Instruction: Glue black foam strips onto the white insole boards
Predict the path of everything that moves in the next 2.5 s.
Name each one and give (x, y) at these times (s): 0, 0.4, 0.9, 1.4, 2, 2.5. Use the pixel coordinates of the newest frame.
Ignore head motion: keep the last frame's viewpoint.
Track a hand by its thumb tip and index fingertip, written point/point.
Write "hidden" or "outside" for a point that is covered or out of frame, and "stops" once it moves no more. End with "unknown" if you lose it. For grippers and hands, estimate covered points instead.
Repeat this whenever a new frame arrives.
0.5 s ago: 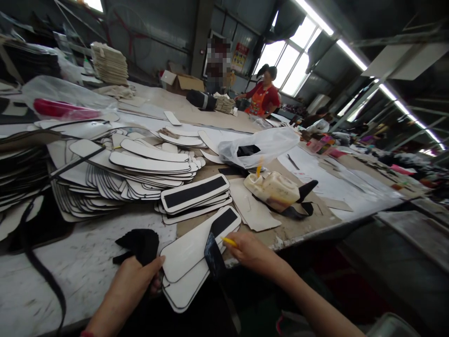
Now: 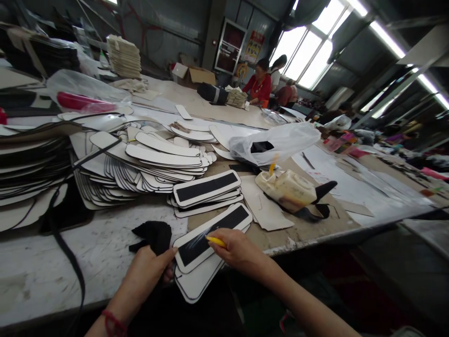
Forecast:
yellow-handled glue brush: (226, 246) (215, 268) (247, 232) (271, 232) (286, 246) (286, 251)
bundle of black foam strips: (154, 239) (153, 237) (156, 236) (133, 236) (128, 246) (136, 249)
white insole board: (213, 236) (212, 235) (210, 238) (199, 235) (207, 242) (212, 248)
black foam strip: (213, 235) (212, 235) (210, 237) (200, 234) (208, 241) (212, 246)
left hand: (180, 247)/(174, 261) (178, 247)/(174, 260) (183, 245)/(173, 262) (165, 239)/(155, 227) (162, 241)/(154, 233) (169, 247)/(164, 236)
right hand: (213, 245)/(207, 243) (204, 268)/(192, 247) (239, 227)/(232, 215) (256, 208)/(255, 220) (268, 216)/(271, 226) (269, 221)/(272, 232)

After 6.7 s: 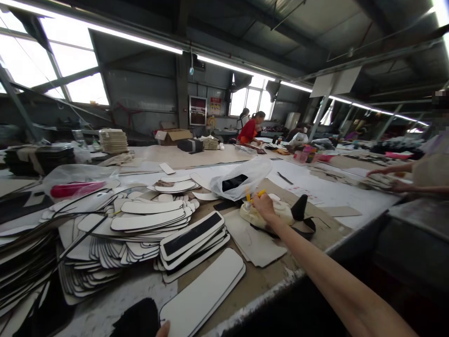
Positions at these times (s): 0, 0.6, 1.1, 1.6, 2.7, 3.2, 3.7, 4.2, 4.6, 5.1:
yellow-handled glue brush: (257, 197) (248, 242) (203, 285) (243, 254) outside (232, 313) outside (210, 281) (213, 280) (214, 281)
bundle of black foam strips: hidden (134, 332) (135, 329) (137, 330) outside outside outside outside (122, 336) (126, 334)
black foam strip: hidden hidden hidden hidden hidden outside outside (187, 300) (193, 297) (196, 297)
right hand: (255, 194)/(253, 197) (249, 232)/(246, 235) (205, 270)/(204, 279) (239, 249)/(240, 250) outside (219, 313)/(219, 325) outside (193, 285)/(201, 291) (198, 283)/(205, 287) (202, 283)/(207, 286)

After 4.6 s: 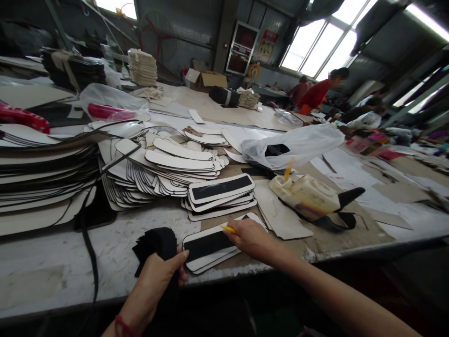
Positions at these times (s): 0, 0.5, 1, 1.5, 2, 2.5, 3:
yellow-handled glue brush: (239, 234) (240, 235) (249, 236) (268, 232) (265, 224) (260, 221) (261, 221)
bundle of black foam strips: (157, 248) (160, 247) (160, 248) (158, 240) stops
left hand: (191, 249)/(186, 254) (193, 250)/(188, 273) (196, 253)/(191, 277) (190, 252)/(182, 272) (190, 251)/(179, 270) (191, 250)/(181, 262) (191, 250)/(182, 261)
right hand: (225, 231)/(229, 236) (228, 232)/(231, 236) (231, 233)/(231, 235) (244, 233)/(247, 232) (249, 222)/(252, 221) (245, 222)/(249, 219) (245, 222)/(248, 220)

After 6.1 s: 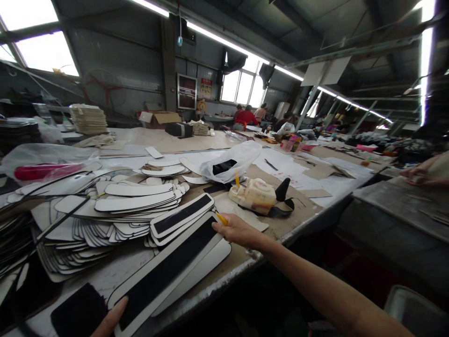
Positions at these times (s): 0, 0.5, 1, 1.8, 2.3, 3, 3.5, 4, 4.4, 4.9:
yellow-handled glue brush: (235, 234) (236, 235) (233, 239) (236, 253) (242, 285) (223, 205) (229, 206) (186, 274) (205, 254) (226, 234)
bundle of black foam strips: hidden hidden (78, 318) (83, 327) (100, 287) (116, 249) (108, 286) (123, 317) stops
white insole board: (167, 272) (166, 272) (172, 273) (176, 276) (172, 302) (178, 214) (181, 217) stops
black foam strip: (167, 271) (166, 272) (173, 272) (177, 275) (172, 302) (178, 214) (181, 217) stops
right hand: (212, 226)/(218, 231) (211, 228)/(221, 232) (210, 231)/(219, 234) (211, 238)/(223, 243) (222, 257)/(229, 266) (205, 196)/(213, 201) (217, 201)/(218, 211) (185, 253)/(190, 263) (201, 243)/(207, 248) (222, 229)/(224, 233)

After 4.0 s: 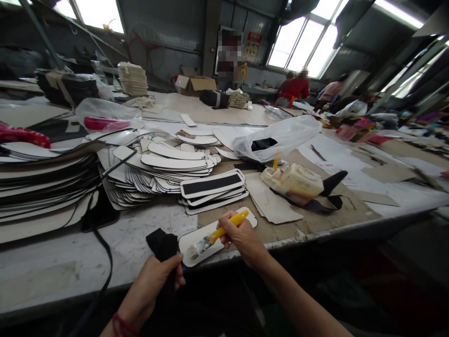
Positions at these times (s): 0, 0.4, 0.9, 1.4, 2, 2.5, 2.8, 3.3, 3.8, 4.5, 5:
yellow-handled glue brush: (218, 234) (235, 223) (259, 211) (253, 216) (270, 214) (199, 265) (194, 259) (255, 265) (219, 308) (214, 228) (214, 228)
bundle of black foam strips: (163, 249) (163, 249) (164, 248) (162, 248) (147, 250) (153, 269) (154, 270) (151, 291) (151, 267) (152, 243) (157, 239)
black foam strip: hidden hidden hidden hidden hidden hidden hidden (200, 282) (204, 299) (210, 241) (212, 238)
left hand: (186, 251)/(184, 273) (186, 253)/(184, 272) (187, 252)/(185, 268) (186, 251)/(182, 268) (172, 250)/(169, 273) (175, 268)/(182, 284) (179, 269)/(186, 280) (177, 294)/(176, 306) unknown
right hand: (220, 216)/(221, 226) (233, 212)/(237, 218) (256, 205)/(257, 209) (250, 208)/(252, 214) (252, 211)/(253, 220) (167, 263)/(180, 265) (169, 265)/(179, 270) (234, 240)/(234, 250) (222, 312)/(205, 300) (206, 232)/(211, 238) (208, 231)/(212, 237)

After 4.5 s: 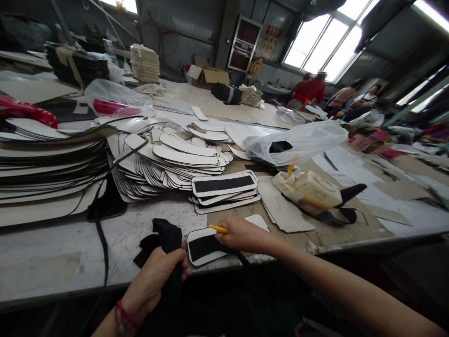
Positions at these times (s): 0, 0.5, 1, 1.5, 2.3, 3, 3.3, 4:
yellow-handled glue brush: (227, 232) (227, 231) (242, 233) (266, 223) (266, 225) (270, 224) (280, 219) (300, 235)
bundle of black foam strips: (163, 242) (168, 238) (170, 238) (170, 236) (171, 234) (173, 234) (174, 232) (166, 236)
black foam strip: (223, 245) (226, 243) (225, 246) (225, 241) (223, 240) (224, 240) (227, 239) (232, 240)
left hand: (191, 251)/(190, 260) (197, 242)/(190, 269) (195, 244)/(187, 268) (193, 242)/(183, 267) (195, 241)/(184, 265) (196, 241)/(185, 265) (196, 241)/(187, 265) (185, 244)/(169, 274)
right hand: (219, 236)/(223, 242) (221, 234)/(224, 240) (235, 246)/(239, 244) (256, 228)/(258, 228) (252, 226)/(254, 223) (253, 225)/(259, 223) (269, 217)/(270, 218) (281, 219)/(282, 223)

